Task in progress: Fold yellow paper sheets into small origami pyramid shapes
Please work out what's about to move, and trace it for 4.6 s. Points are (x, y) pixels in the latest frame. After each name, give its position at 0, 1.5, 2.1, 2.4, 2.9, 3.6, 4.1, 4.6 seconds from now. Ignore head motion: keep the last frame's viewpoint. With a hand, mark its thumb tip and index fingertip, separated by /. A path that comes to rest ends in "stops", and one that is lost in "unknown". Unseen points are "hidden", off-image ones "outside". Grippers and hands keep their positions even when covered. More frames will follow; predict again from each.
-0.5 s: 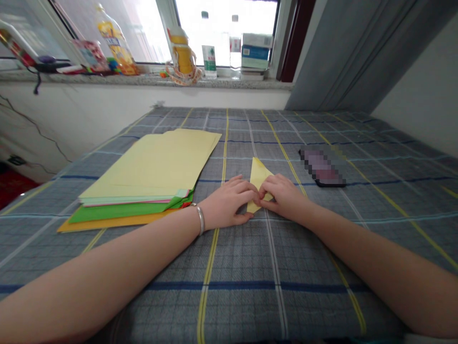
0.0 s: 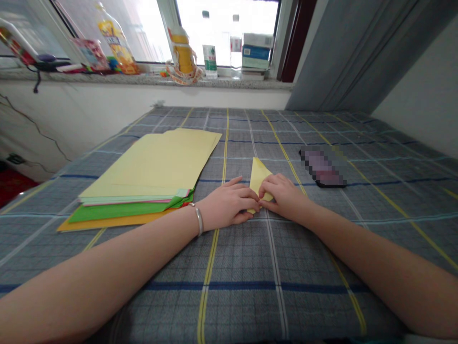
folded yellow origami paper: (261, 184) (261, 185) (261, 186) (261, 186) (259, 183) (279, 163) (271, 174) (269, 176)
left hand: (252, 215)/(258, 214) (241, 212)/(250, 221) (240, 212)/(243, 222) (241, 202)/(246, 207) (247, 200)/(250, 179) (252, 198)/(269, 180) (257, 203)/(264, 174) (254, 200)/(257, 171)
right hand: (259, 202)/(262, 198) (259, 207)/(255, 184) (266, 202)/(259, 174) (270, 198)/(264, 171) (268, 196)/(265, 168) (259, 188)/(277, 151) (261, 191)/(280, 151) (265, 192)/(273, 152)

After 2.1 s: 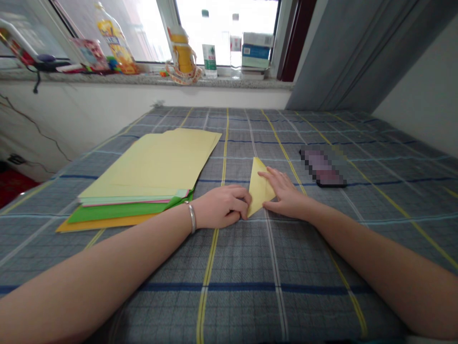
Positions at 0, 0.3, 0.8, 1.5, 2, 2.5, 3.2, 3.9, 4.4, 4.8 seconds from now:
folded yellow origami paper: (260, 186) (260, 186) (259, 183) (279, 163) (271, 174) (269, 176) (270, 177) (263, 177) (271, 177) (253, 180)
left hand: (240, 212)/(243, 222) (241, 202)/(246, 207) (247, 200)/(250, 179) (252, 198)/(269, 180) (257, 203)/(264, 174) (254, 201)/(257, 171) (253, 198)/(260, 175) (245, 185)/(254, 168) (253, 191)/(259, 169) (241, 173)/(245, 162)
right hand: (266, 203)/(259, 174) (270, 198)/(264, 171) (268, 197)/(265, 168) (259, 189)/(277, 151) (261, 191)/(280, 151) (265, 192)/(273, 152) (267, 186)/(270, 152) (263, 185)/(265, 156) (264, 174)/(267, 154) (262, 181)/(256, 166)

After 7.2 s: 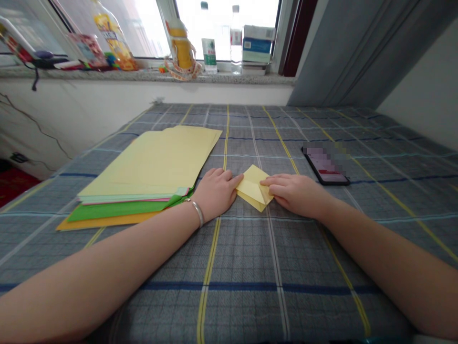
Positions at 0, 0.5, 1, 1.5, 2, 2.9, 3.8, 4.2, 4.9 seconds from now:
left hand: (238, 189)/(243, 177) (252, 200)/(253, 177) (254, 199)/(254, 178) (260, 187)/(256, 175) (258, 187)/(254, 168) (250, 199)/(241, 179) (249, 207)/(249, 182) (251, 213)/(251, 184) (250, 199)/(254, 193)
right hand: (274, 193)/(269, 197) (278, 196)/(266, 196) (262, 201)/(256, 185) (258, 196)/(252, 177) (257, 199)/(257, 174) (262, 201)/(275, 193) (275, 199)/(282, 186) (275, 206)/(272, 190) (272, 199)/(268, 199)

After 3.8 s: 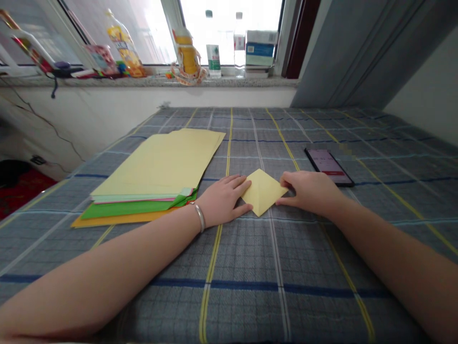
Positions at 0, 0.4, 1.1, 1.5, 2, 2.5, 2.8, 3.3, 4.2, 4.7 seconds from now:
folded yellow origami paper: (262, 191) (262, 195) (260, 193) (261, 197) (260, 202) stops
left hand: (252, 208)/(251, 183) (253, 214)/(253, 185) (252, 200)/(256, 194) (253, 198)/(252, 201) (259, 205)/(258, 189) (257, 206)/(256, 200) (256, 206)/(251, 197) (256, 205)/(249, 206) (250, 189)/(254, 184) (249, 187)/(254, 182)
right hand: (277, 200)/(284, 187) (277, 208)/(274, 192) (274, 200)/(270, 200) (272, 198)/(276, 202) (263, 199)/(268, 200) (265, 202)/(275, 205) (266, 194)/(275, 198) (265, 206)/(274, 210) (268, 188)/(267, 186) (264, 188)/(263, 184)

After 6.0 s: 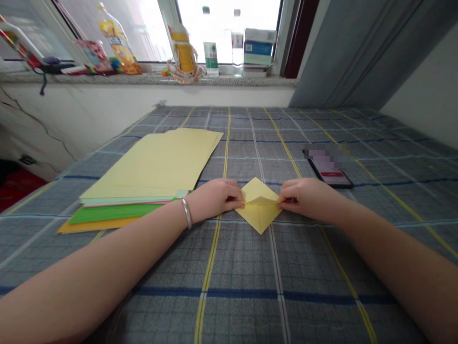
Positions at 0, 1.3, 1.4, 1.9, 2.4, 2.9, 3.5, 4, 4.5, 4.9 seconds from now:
left hand: (244, 205)/(239, 209) (230, 202)/(227, 203) (229, 201)/(227, 203) (238, 196)/(228, 201) (236, 193)/(229, 197) (257, 206)/(263, 188) (263, 221)/(267, 189) (263, 220)/(272, 193) unknown
right hand: (280, 206)/(282, 210) (265, 196)/(280, 202) (266, 193)/(278, 200) (267, 190)/(267, 188) (265, 190)/(263, 188) (265, 189)/(263, 187) (276, 198)/(283, 200) (274, 198)/(291, 203) (277, 202)/(291, 204) (285, 202)/(299, 204)

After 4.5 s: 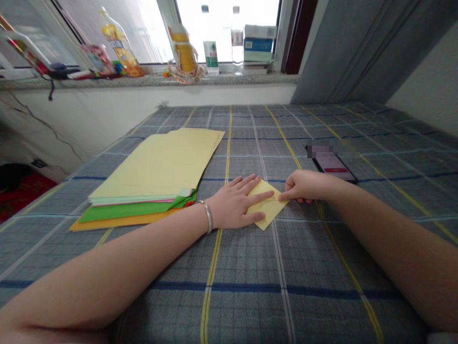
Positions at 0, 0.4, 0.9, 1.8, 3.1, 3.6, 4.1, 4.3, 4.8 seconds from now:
right hand: (279, 199)/(294, 201) (288, 199)/(302, 200) (264, 192)/(268, 194) (265, 193)/(268, 193) (261, 196)/(264, 184) (270, 196)/(267, 168) (284, 196)/(277, 169) (287, 197)/(277, 172) (288, 173)/(277, 181)

